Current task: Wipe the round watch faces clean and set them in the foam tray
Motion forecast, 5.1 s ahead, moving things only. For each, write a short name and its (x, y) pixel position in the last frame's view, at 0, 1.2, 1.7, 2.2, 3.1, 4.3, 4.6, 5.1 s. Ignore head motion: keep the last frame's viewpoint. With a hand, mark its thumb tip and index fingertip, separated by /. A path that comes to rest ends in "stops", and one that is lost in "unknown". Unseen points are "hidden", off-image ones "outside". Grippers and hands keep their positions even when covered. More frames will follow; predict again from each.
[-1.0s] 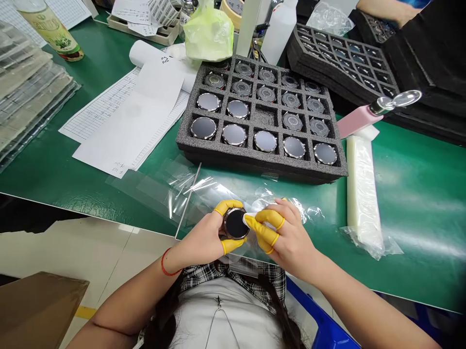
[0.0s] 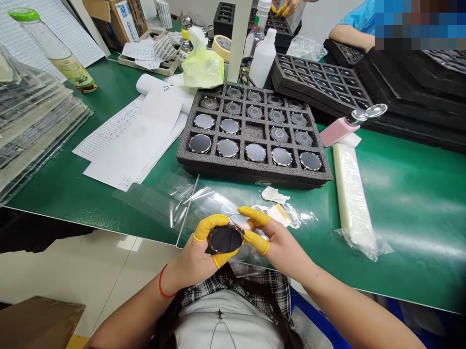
round black-faced watch: (225, 238) (215, 209) (219, 213) (222, 217) (228, 225) stops
left hand: (231, 246)/(224, 221) (228, 224)/(215, 195) (232, 229)/(225, 202) (236, 235)/(232, 210) (237, 242)/(231, 211) stops
right hand: (242, 233)/(235, 213) (246, 249)/(235, 243) (235, 242)/(231, 232) (243, 238)/(227, 242) (239, 217)/(245, 224) (235, 218)/(238, 223) stops

